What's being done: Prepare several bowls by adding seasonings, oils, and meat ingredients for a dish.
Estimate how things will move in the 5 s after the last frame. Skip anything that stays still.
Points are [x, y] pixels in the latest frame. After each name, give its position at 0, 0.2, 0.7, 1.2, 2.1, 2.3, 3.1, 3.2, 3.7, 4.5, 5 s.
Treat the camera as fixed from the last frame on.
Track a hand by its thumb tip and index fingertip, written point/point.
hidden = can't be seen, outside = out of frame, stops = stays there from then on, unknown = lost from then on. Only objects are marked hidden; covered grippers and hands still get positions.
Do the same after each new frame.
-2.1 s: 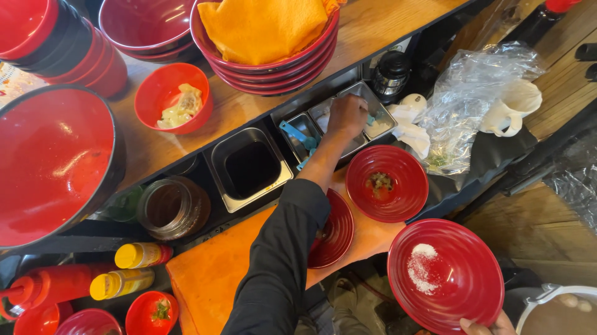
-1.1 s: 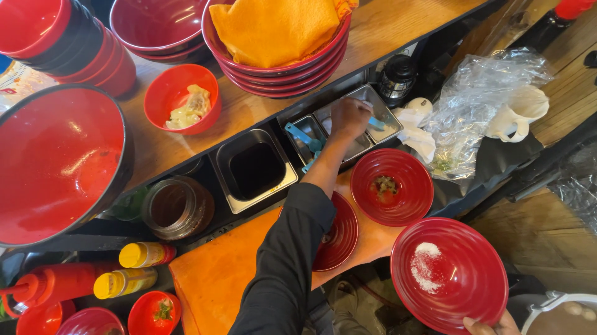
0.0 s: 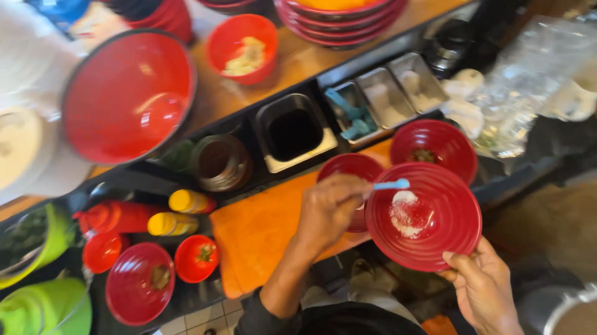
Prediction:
red ribbed bowl with white seasoning: [424, 217] [374, 231] [280, 249] [278, 238] [281, 234] [287, 231] [278, 229] stops
small blue measuring spoon: [390, 185] [335, 226] [242, 272] [353, 168] [417, 111] stops
larger blue measuring scoop: [354, 131] [354, 131] [354, 131] [354, 131] [362, 137] [353, 135] [217, 172] [211, 170] [217, 170] [218, 174] [206, 172]
left hand: [360, 195]/[365, 185] [314, 245]/[316, 235] [231, 291]/[228, 283] [331, 176]/[331, 167] [355, 139]/[349, 135] [334, 145]/[334, 138] [203, 181]/[200, 175] [199, 184]/[195, 178] [200, 189]/[199, 186] [203, 181]/[200, 177] [192, 187]/[191, 183]
right hand: [450, 252]/[451, 230] [406, 260]/[405, 236] [307, 268]/[307, 248] [308, 257]/[309, 234] [320, 255]/[317, 241] [324, 246]/[316, 238] [300, 247]/[300, 233] stops

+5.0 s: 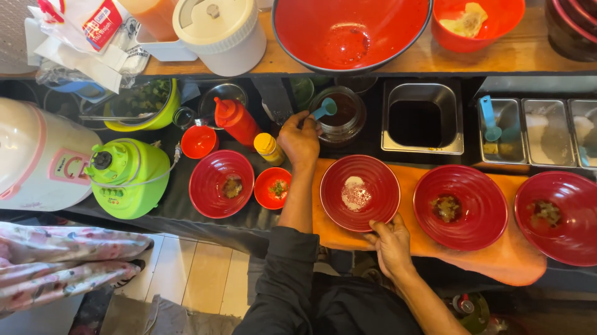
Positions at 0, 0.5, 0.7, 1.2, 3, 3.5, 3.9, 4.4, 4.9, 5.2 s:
red ribbed bowl with white seasoning: [360, 193] [360, 192] [361, 191] [363, 194] hidden [409, 174] [377, 193] [341, 214] [248, 181] [243, 178]
larger blue measuring scoop: [323, 110] [333, 159] [341, 176] [361, 169] hidden hidden hidden hidden hidden hidden
small metal tongs: hidden hidden hidden hidden hidden hidden hidden [222, 102] [161, 151] [169, 165]
left hand: [310, 116]/[309, 112] [308, 170]/[308, 163] [317, 191]/[318, 184] [324, 199]/[319, 191] [223, 116]/[213, 114] [226, 109]/[228, 99] [204, 99]/[209, 99] [210, 111]/[210, 114] [132, 164]/[141, 155] [142, 177]/[154, 168]

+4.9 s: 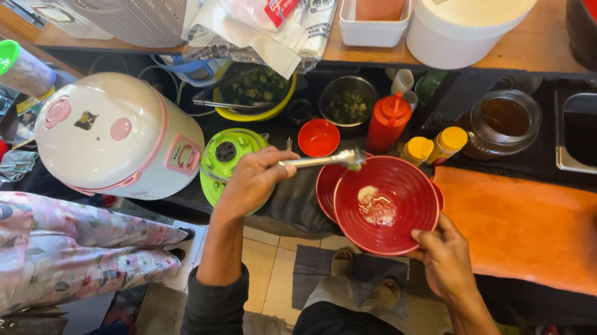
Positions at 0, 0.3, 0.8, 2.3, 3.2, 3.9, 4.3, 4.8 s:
red ribbed bowl with white seasoning: [385, 206] [384, 202] [408, 211] [404, 209] [503, 283] [535, 277] [540, 264] [537, 260]
small metal tongs: [322, 161] [332, 180] [331, 150] [356, 181] [356, 131] stops
yellow-capped seasoning shaker: [416, 151] [416, 151] [416, 151] [416, 151] [416, 151] [425, 168] [540, 250] [556, 259]
left hand: [290, 171]/[295, 160] [302, 189]/[308, 179] [298, 160]/[305, 154] [323, 192]/[331, 183] [375, 149]/[365, 137] [435, 159]/[415, 139] [533, 252]/[576, 234] [536, 257]/outside
right hand: [417, 230]/[415, 210] [416, 230]/[414, 209] [438, 242]/[438, 220] [434, 238]/[434, 216] [528, 328]/[532, 300] [570, 322]/[567, 293] [575, 305]/[570, 275] [570, 300]/[564, 273]

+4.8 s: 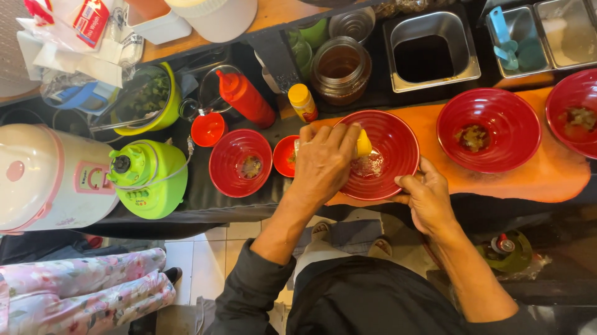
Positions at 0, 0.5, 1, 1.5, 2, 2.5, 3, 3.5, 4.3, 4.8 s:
red ribbed bowl with white seasoning: [373, 154] [376, 155] [378, 165] [385, 166] [366, 178] [321, 189] [278, 173] [240, 164] [307, 167] [376, 181]
small metal tongs: [194, 103] [194, 103] [194, 103] [194, 103] [194, 103] [183, 103] [173, 102] [155, 161] [202, 90] [183, 115]
yellow-capped seasoning shaker: [337, 145] [337, 149] [244, 110] [277, 113] [263, 113] stops
left hand: [343, 150]/[355, 119] [343, 157]/[352, 122] [265, 111]/[236, 93] [291, 115]/[267, 101] [199, 110]/[175, 101] [214, 89]/[215, 84] [174, 108]/[181, 111] [149, 174]/[155, 166] [195, 92]/[194, 96] [196, 176]/[151, 154]
right hand: [399, 176]/[397, 156] [402, 174]/[399, 156] [406, 187]/[405, 168] [414, 188]/[411, 167] [394, 200]/[391, 173] [340, 212]/[346, 183] [292, 192]/[299, 175] [259, 179]/[261, 163] [330, 186]/[333, 165] [399, 209]/[402, 190]

